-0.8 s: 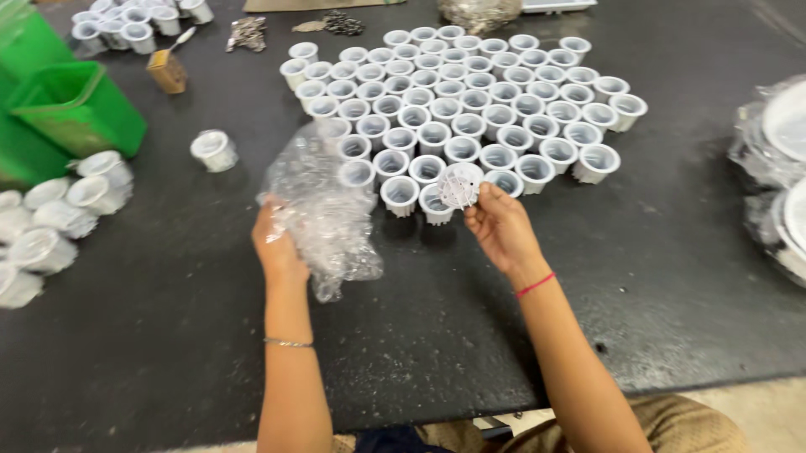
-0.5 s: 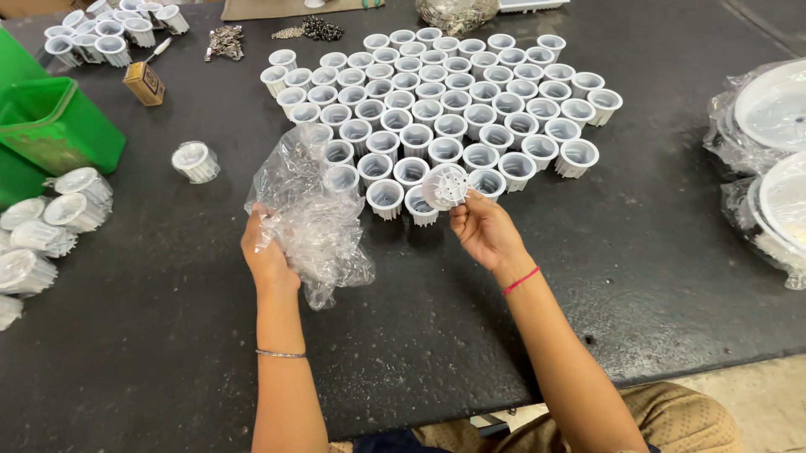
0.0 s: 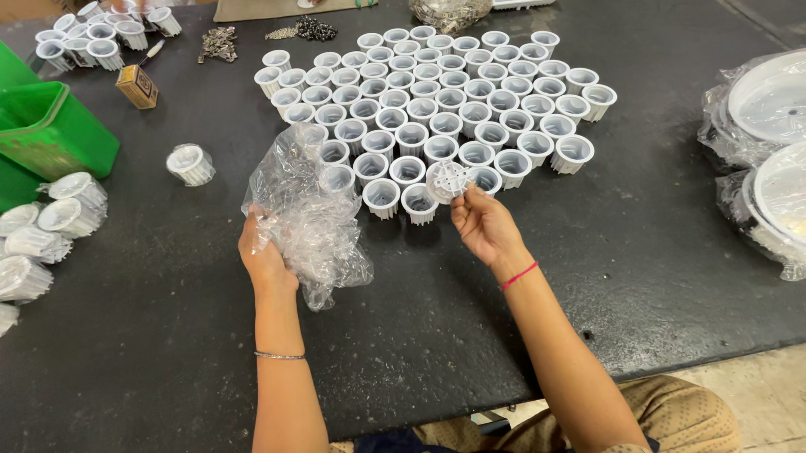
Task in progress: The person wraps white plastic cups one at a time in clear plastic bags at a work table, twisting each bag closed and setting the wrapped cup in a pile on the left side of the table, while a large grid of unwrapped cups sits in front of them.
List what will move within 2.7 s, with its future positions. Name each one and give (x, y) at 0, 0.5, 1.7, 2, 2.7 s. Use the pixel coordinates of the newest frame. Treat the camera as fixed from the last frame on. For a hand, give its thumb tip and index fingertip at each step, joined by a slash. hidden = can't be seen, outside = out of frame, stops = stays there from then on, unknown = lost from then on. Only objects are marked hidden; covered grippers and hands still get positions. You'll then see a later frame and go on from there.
white plastic cup: (447, 181) (467, 169) (454, 177) stops
right hand: (470, 188)/(463, 185) (469, 174)/(468, 173) (438, 196)/(482, 149) stops

